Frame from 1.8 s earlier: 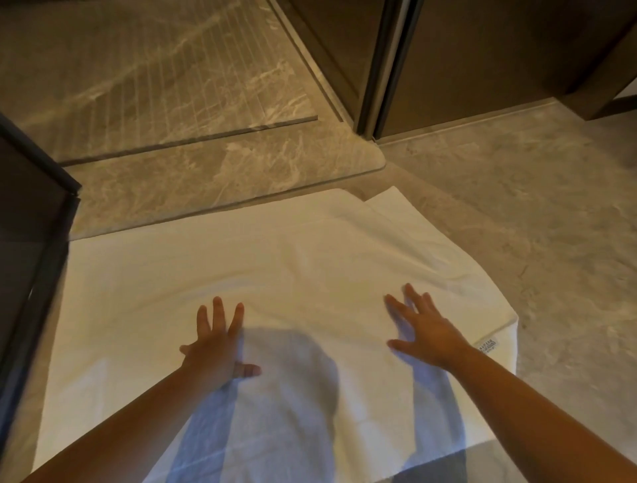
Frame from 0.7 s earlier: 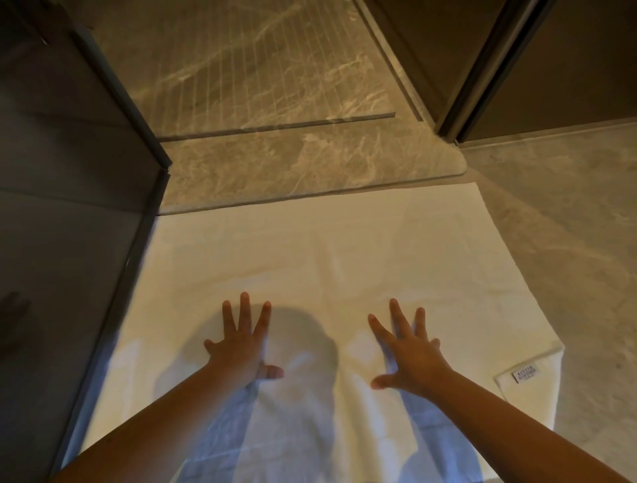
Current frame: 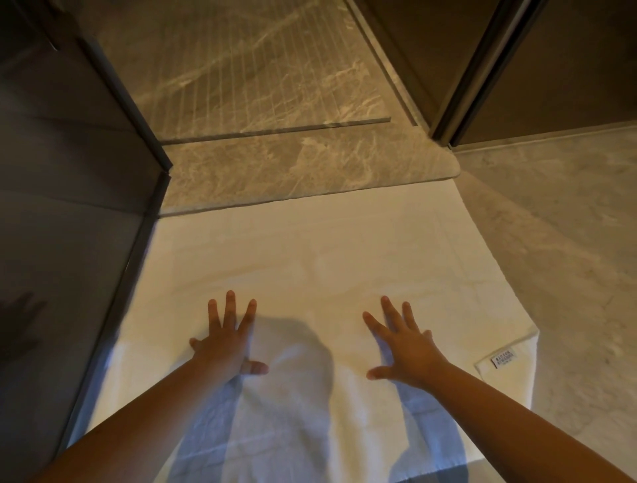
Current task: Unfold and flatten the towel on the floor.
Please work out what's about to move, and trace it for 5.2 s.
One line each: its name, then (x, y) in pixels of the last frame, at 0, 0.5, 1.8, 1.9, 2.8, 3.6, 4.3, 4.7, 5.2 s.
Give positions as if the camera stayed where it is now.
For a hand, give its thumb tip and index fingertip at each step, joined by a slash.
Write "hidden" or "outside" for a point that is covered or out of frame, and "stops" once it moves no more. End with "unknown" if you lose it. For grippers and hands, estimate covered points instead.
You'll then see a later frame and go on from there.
white towel: (314, 314) (311, 312) (316, 311) (317, 310) (321, 312) (322, 305) (328, 296) (330, 297) (325, 297)
left hand: (267, 371)/(252, 300) (266, 370)/(250, 299) (313, 364)/(318, 297) (315, 363)/(320, 297) (324, 371)/(322, 298) (297, 326)/(283, 263) (299, 339)/(279, 258) (301, 336)/(279, 256) (249, 284)/(221, 237)
right hand: (367, 375)/(365, 311) (381, 379)/(383, 313) (437, 373)/(453, 307) (439, 372)/(455, 307) (481, 402)/(520, 342) (346, 303)/(343, 274) (372, 230)/(381, 207) (321, 269)/(330, 230) (310, 284)/(316, 237)

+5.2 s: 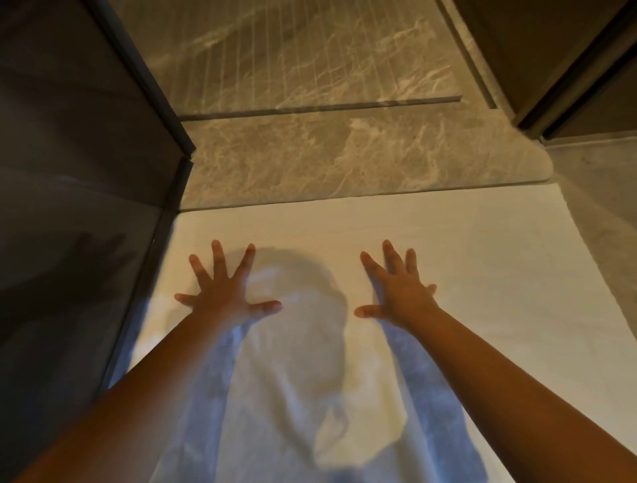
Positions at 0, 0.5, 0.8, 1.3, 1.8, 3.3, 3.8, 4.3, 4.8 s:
white towel: (373, 329) (374, 328) (375, 329) (377, 340) (374, 348) (415, 361) (415, 352) (410, 360) (401, 359)
left hand: (282, 304)/(251, 243) (281, 298)/(249, 244) (258, 337)/(252, 307) (244, 357)/(238, 327) (236, 360)/(227, 314) (328, 392)/(314, 340) (366, 462)/(338, 412) (357, 460)/(323, 411) (350, 430)/(335, 385)
right hand: (355, 310)/(364, 250) (352, 312)/(364, 249) (352, 311)/(365, 249) (283, 341)/(286, 286) (400, 306)/(423, 272) (436, 407)/(441, 354) (454, 430)/(446, 380) (433, 439)/(436, 378) (487, 419)/(489, 371)

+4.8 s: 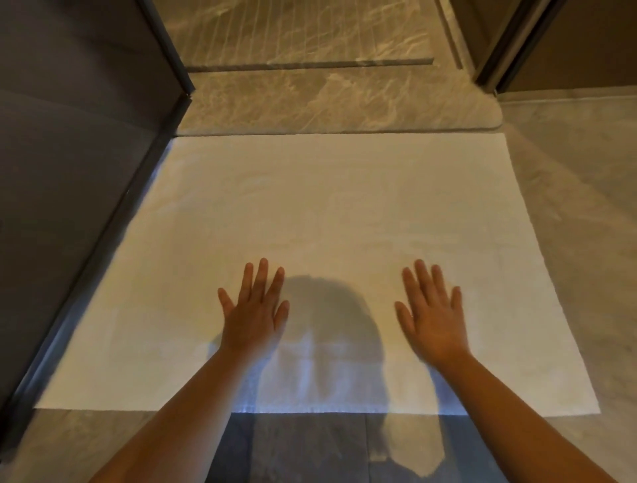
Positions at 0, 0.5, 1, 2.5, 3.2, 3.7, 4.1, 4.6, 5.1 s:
white towel: (333, 249) (328, 250) (325, 250) (338, 251) (332, 244) (332, 246) (321, 247) (313, 249) (311, 251)
left hand: (286, 300)/(278, 266) (345, 334)/(338, 313) (346, 335)/(338, 302) (290, 331)/(281, 297) (170, 317)/(159, 293) (242, 356)/(234, 325) (207, 262)/(201, 238) (168, 232)/(166, 211) (219, 300)/(212, 268)
right hand: (400, 301)/(408, 267) (370, 360)/(379, 324) (404, 311)/(414, 281) (325, 315)/(329, 283) (295, 312)/(294, 280) (291, 312)/(292, 281) (255, 279)/(258, 244) (244, 283)/(250, 247) (254, 307)/(260, 266)

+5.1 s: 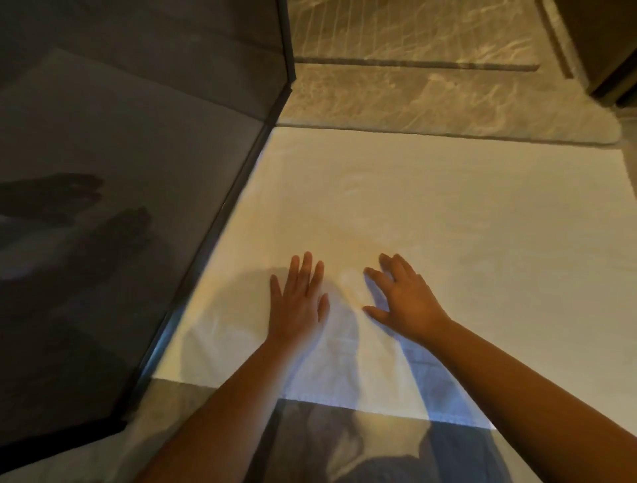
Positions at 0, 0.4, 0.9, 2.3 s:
white towel: (428, 254) (448, 255) (451, 255) (441, 257)
left hand: (325, 293)/(318, 260) (267, 316)/(250, 288) (379, 345)/(366, 309) (452, 376)/(441, 334)
right hand: (362, 304)/(366, 263) (367, 304)/(371, 265) (451, 340)/(463, 294) (510, 369)/(523, 317)

